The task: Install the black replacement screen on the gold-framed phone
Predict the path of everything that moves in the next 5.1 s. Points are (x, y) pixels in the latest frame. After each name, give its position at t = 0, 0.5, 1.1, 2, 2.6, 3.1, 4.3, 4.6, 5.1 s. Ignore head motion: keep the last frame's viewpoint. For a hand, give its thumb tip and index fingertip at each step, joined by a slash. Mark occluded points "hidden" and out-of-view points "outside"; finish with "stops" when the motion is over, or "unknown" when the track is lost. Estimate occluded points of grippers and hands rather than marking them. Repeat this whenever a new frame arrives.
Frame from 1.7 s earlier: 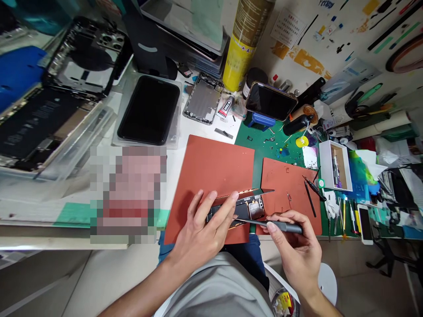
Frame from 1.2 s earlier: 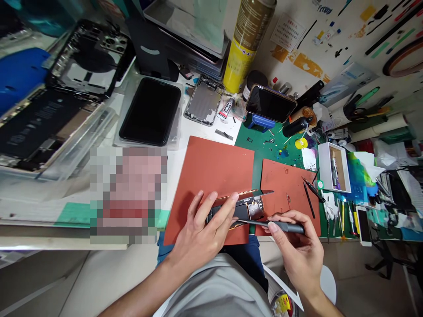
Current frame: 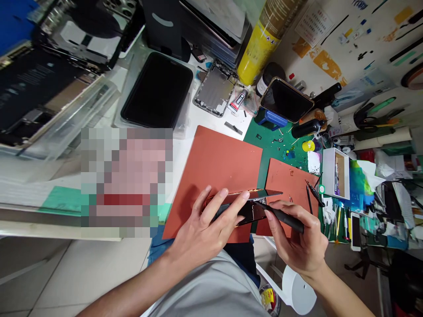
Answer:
gray precision screwdriver: (282, 217) (280, 216) (275, 211) (275, 209) (270, 210) (370, 227) (339, 216) (291, 225) (282, 225)
black replacement screen: (252, 195) (252, 194) (253, 195) (246, 196) (242, 197) (247, 194) stops
left hand: (240, 217)/(241, 207) (239, 217)/(240, 209) (233, 217)/(235, 217) (234, 217)/(237, 213) (232, 217)/(235, 215) (238, 216)/(238, 209) stops
right hand: (270, 214)/(280, 206) (268, 213)/(276, 205) (267, 209)/(266, 205) (264, 207)/(268, 206) (260, 206)/(264, 204) (355, 207)/(390, 198) (336, 209)/(351, 202) (287, 225)/(297, 216) (277, 227)/(287, 216)

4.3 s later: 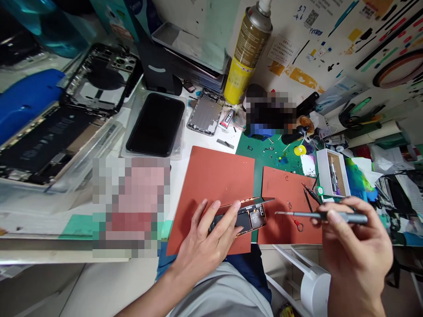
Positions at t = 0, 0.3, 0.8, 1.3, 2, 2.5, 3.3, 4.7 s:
gray precision screwdriver: (327, 216) (288, 230) (279, 231) (278, 231) (277, 231) (287, 233) (281, 221) (262, 225)
left hand: (238, 226)/(238, 217) (237, 226)/(239, 216) (234, 225)/(238, 219) (231, 225)/(238, 217) (232, 224)/(238, 214) (237, 225)/(238, 214) (236, 226)/(239, 215) (229, 228)/(236, 224)
right hand: (323, 209)/(337, 202) (283, 231)/(293, 220) (275, 233)/(284, 221) (274, 234)/(283, 222) (273, 233)/(282, 221) (279, 236)/(294, 222) (269, 220)/(281, 215) (255, 225)/(252, 224)

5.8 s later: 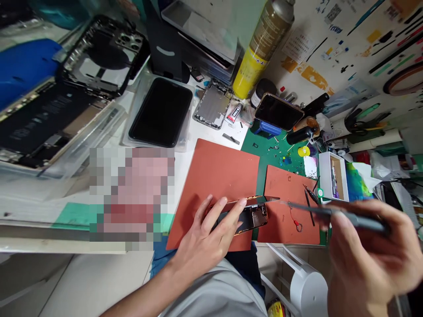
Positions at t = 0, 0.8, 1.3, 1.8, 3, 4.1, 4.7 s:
gray precision screwdriver: (344, 217) (290, 168) (286, 231) (278, 229) (283, 235) stops
left hand: (237, 222)/(241, 214) (237, 222)/(241, 214) (237, 229)/(239, 224) (234, 227)/(236, 228) stops
right hand: (326, 204)/(349, 196) (286, 167)/(296, 163) (290, 230)/(295, 220) (282, 229)/(286, 220) (282, 236)/(291, 226) stops

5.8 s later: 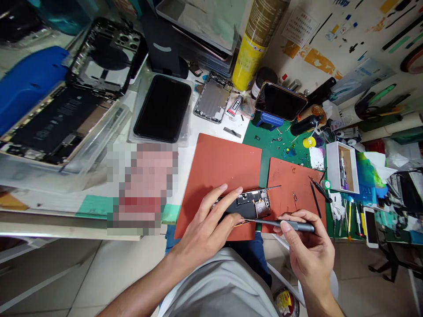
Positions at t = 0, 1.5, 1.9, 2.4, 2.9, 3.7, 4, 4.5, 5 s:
gray precision screwdriver: (286, 225) (275, 224) (274, 222) (263, 219) stops
right hand: (283, 226)/(293, 216) (267, 223)/(276, 211) (266, 222)/(274, 209) (256, 217)/(256, 212) (257, 217)/(253, 216) (258, 216)/(253, 217) (258, 216)/(254, 218) (260, 213)/(253, 212) (256, 216)/(250, 217)

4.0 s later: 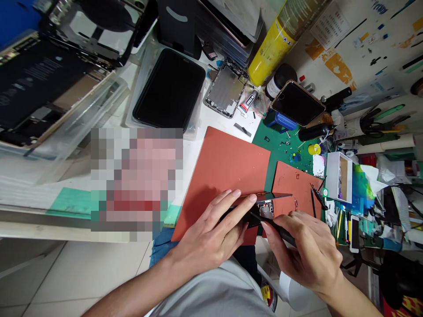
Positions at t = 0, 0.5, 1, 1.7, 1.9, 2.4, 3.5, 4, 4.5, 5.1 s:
gray precision screwdriver: (279, 230) (279, 230) (278, 229) (295, 225) (295, 223) (295, 222) (287, 220) (285, 219) (357, 231) (313, 175)
left hand: (241, 226)/(244, 221) (241, 225)/(244, 220) (240, 224)/(242, 224) (241, 222)/(244, 219) (241, 222)/(244, 220) (242, 222)/(243, 221) (240, 224)/(241, 223) (240, 225)/(242, 224) (239, 221)/(242, 221) (234, 219)/(245, 218)
right hand: (271, 226)/(270, 229) (274, 223)/(269, 223) (270, 226)/(265, 228) (287, 217)/(289, 216) (284, 215)/(287, 216) (282, 215)/(287, 216) (276, 215)/(277, 216) (274, 212)/(275, 215) (358, 227)/(387, 214) (303, 173)/(315, 167)

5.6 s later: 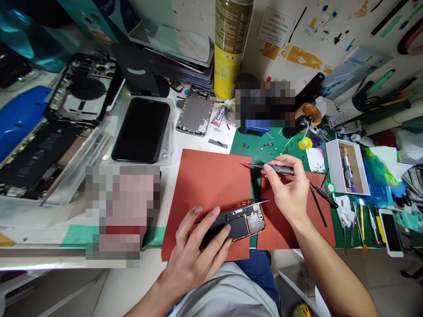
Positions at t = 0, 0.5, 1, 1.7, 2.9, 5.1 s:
gray precision screwdriver: (274, 168) (325, 233) (275, 241) (278, 242) (290, 248) hidden
left hand: (220, 235)/(230, 230) (224, 235)/(226, 231) (225, 239)/(225, 240) (225, 237)/(225, 239) (231, 242)/(225, 238) unknown
right hand: (265, 167)/(275, 161) (314, 221)/(331, 212) (276, 231)/(285, 226) (274, 233)/(287, 229) (276, 244)/(292, 236) (239, 225)/(241, 219)

